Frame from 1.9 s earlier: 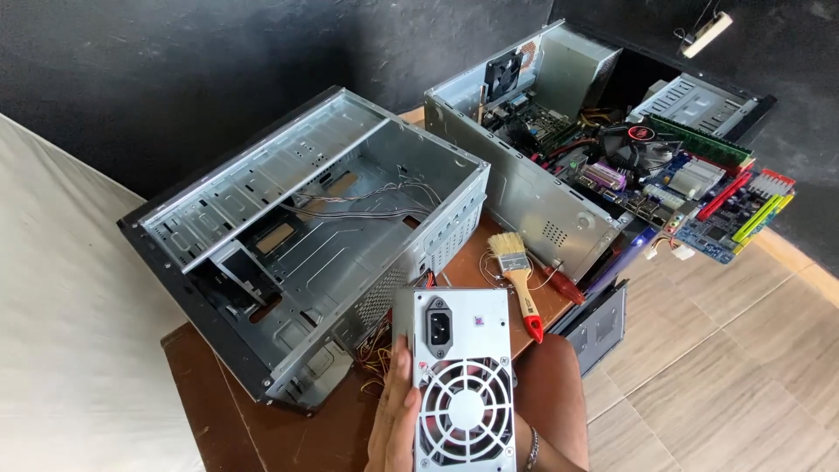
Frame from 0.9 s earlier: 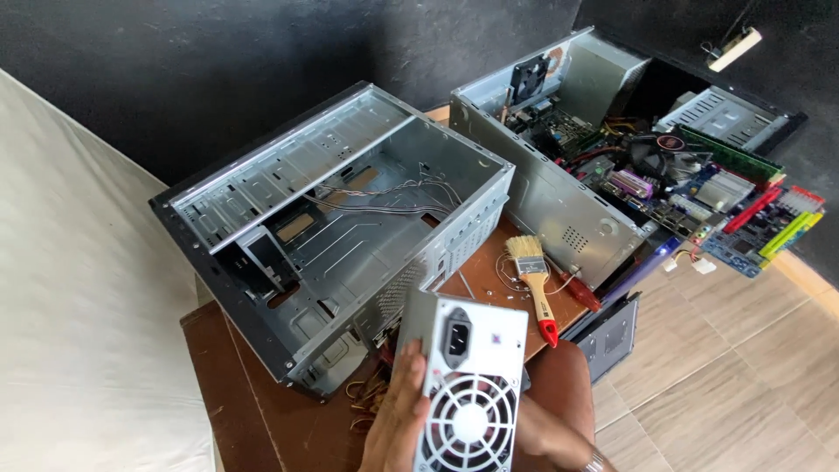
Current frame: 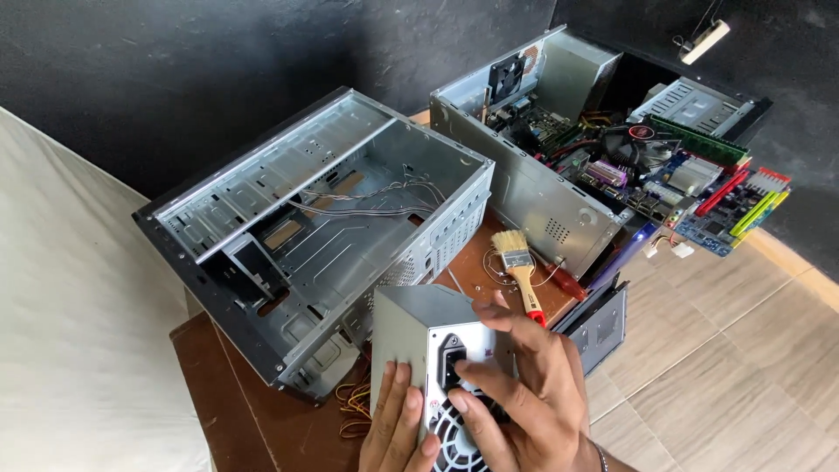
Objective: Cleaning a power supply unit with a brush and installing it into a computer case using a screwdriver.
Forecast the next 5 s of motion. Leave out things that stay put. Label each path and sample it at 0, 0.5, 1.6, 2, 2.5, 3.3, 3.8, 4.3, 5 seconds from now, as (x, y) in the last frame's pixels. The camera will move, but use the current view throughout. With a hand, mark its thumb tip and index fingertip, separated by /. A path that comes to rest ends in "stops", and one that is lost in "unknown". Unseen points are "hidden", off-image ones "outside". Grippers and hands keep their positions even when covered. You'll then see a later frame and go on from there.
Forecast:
grey power supply unit with cables: (426, 374) (422, 361) (427, 361) (434, 365) (455, 381) outside outside (11, 156) (239, 203)
left hand: (454, 443)/(430, 433) (449, 433)/(433, 432) (454, 434)/(439, 427) (463, 439)/(456, 411) (461, 438)/(422, 399) outside outside (13, 256)/outside (288, 360)/(251, 342)
right hand: (457, 387)/(459, 365) (459, 381)/(452, 367) (466, 367)/(464, 351) (474, 360)/(477, 347) (512, 344)/(505, 299) (319, 348)/(303, 243) (212, 32)/(214, 26) (272, 323)/(253, 309) (299, 208)/(290, 150)

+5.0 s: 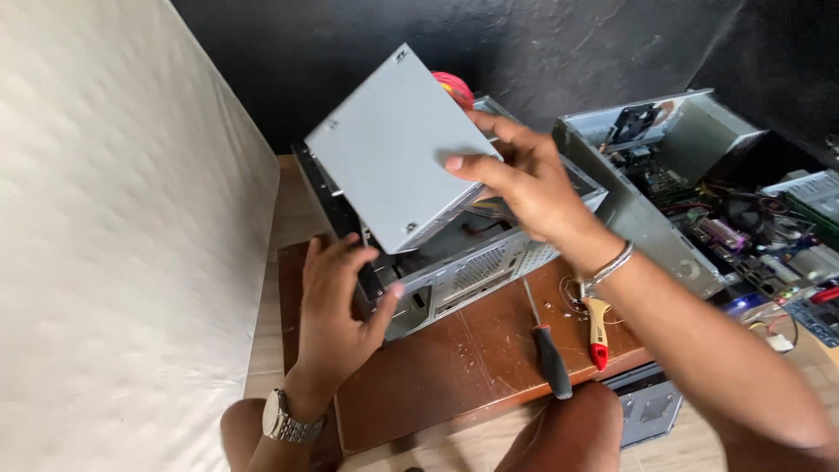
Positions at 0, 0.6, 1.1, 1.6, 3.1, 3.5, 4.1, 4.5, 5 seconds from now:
grey power supply unit with cables: (404, 148) (423, 222) (413, 213) (393, 242) (387, 255) (398, 256) (400, 256) (400, 252) (404, 264)
left hand: (395, 283)/(373, 259) (397, 293)/(382, 263) (397, 297)/(372, 253) (397, 300)/(359, 249) (413, 306)/(398, 266) (430, 262)/(394, 213) (432, 269)/(400, 205) (432, 271)/(399, 204) (440, 283)/(397, 209)
right hand: (452, 164)/(451, 121) (380, 185)/(431, 188) (361, 165)/(405, 177) (339, 219)/(382, 212) (411, 220)/(422, 233) (448, 357)/(449, 355) (431, 374)/(433, 347) (433, 371)/(435, 340) (439, 374)/(439, 343)

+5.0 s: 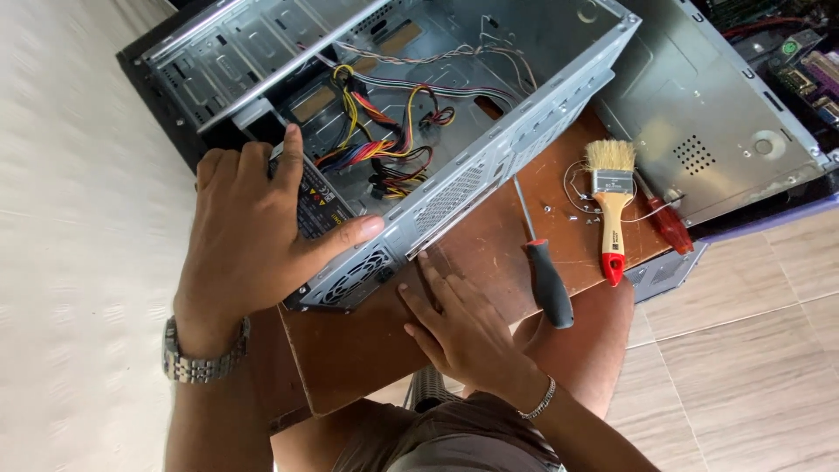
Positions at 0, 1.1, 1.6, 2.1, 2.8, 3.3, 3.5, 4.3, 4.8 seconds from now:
grey power supply unit with cables: (319, 212) (297, 217) (297, 217) (297, 217) (297, 217) (297, 217) (297, 217) (313, 231) (314, 228)
black and red screwdriver: (539, 254) (567, 315) (572, 320) (558, 326) (574, 338) (582, 361) (545, 361) (470, 357) (467, 353)
small silver screw: hidden hidden (530, 229) (518, 234) (525, 246) (538, 253) (483, 261) (385, 265) (382, 260)
left hand: (374, 233)/(293, 124) (528, 236)/(531, 219) (534, 221)/(538, 222) (507, 239)/(516, 232) (520, 243)/(531, 242) (517, 340)/(513, 267) (386, 354)/(367, 276) (352, 283)/(313, 161) (352, 282)/(315, 163)
right hand: (406, 325)/(402, 288) (582, 347)/(589, 317) (594, 354)/(598, 325) (574, 362)/(575, 333) (592, 378)/(596, 349) (608, 403)/(598, 367) (549, 413)/(561, 367) (481, 409)/(490, 360) (476, 403)/(486, 356)

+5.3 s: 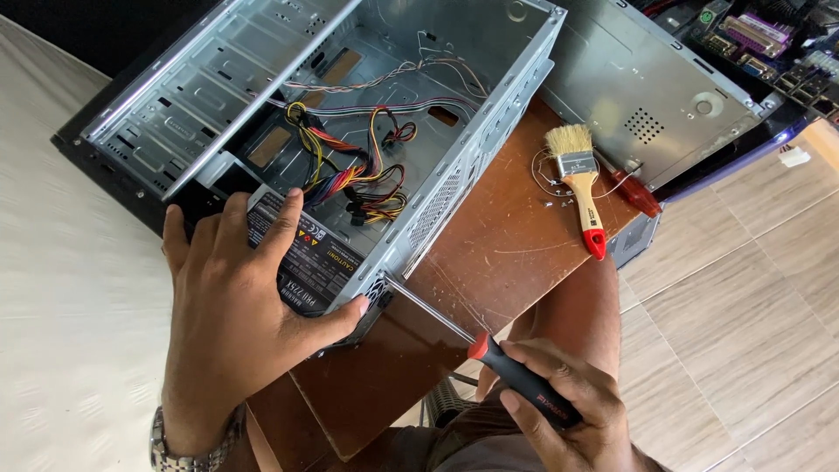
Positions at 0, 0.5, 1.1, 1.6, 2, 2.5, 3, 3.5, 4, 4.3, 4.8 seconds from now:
right hand: (509, 396)/(504, 346) (512, 386)/(509, 339) (503, 393)/(509, 340) (510, 376)/(495, 322) (510, 377)/(506, 330) (508, 373)/(484, 338) (490, 375)/(490, 336) (506, 366)/(480, 336) (491, 376)/(488, 343) (499, 375)/(496, 331) (501, 361)/(502, 328)

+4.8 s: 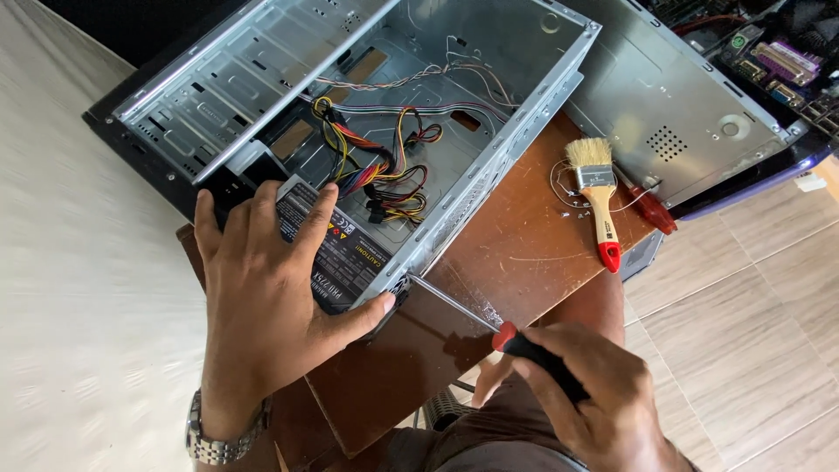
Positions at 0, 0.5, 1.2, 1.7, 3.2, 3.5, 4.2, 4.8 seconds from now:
grey power supply unit with cables: (341, 257) (346, 267) (357, 269) (335, 268) (327, 262) stops
black and red screwdriver: (509, 338) (530, 333) (539, 330) (615, 252) (558, 361) (587, 312) (549, 337) (541, 340)
small silver screw: (410, 275) (423, 282) (429, 280) hidden hidden hidden hidden hidden
left hand: (394, 295)/(335, 190) (409, 302)/(336, 205) (413, 301)/(341, 204) (392, 310)/(360, 286) (547, 316)/(539, 248) (549, 321)/(515, 263) (558, 229)/(555, 205) (593, 213)/(584, 155)
right hand: (523, 368)/(525, 335) (550, 359)/(535, 326) (550, 354)/(539, 327) (595, 270)/(632, 258) (541, 356)/(549, 353) (578, 325)/(581, 305) (542, 325)/(539, 324) (541, 331)/(543, 327)

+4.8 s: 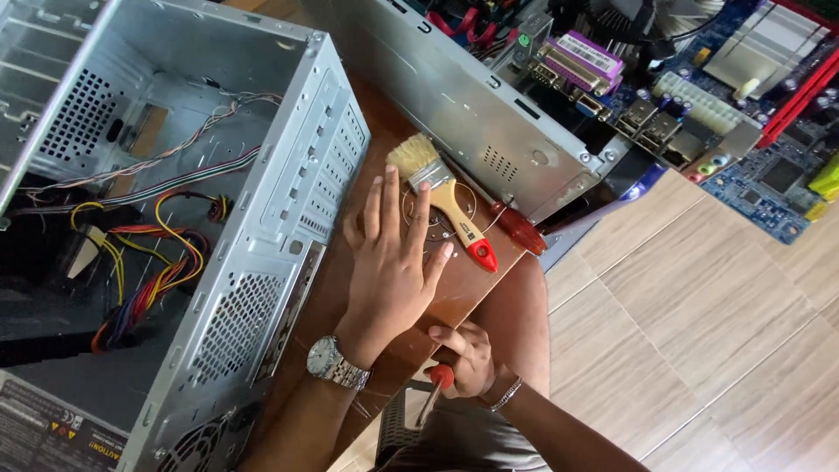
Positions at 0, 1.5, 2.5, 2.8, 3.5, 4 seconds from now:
black and red screwdriver: (440, 378) (432, 373) (431, 371) (434, 429) outside outside
left hand: (452, 242)/(424, 181) (422, 210)/(430, 197) (370, 329)/(376, 315) (330, 439)/(329, 431) outside/(282, 468) outside/(274, 470)
right hand: (436, 371)/(445, 359) (430, 363)/(443, 357) (433, 367)/(440, 362) (430, 431)/(417, 393) outside outside

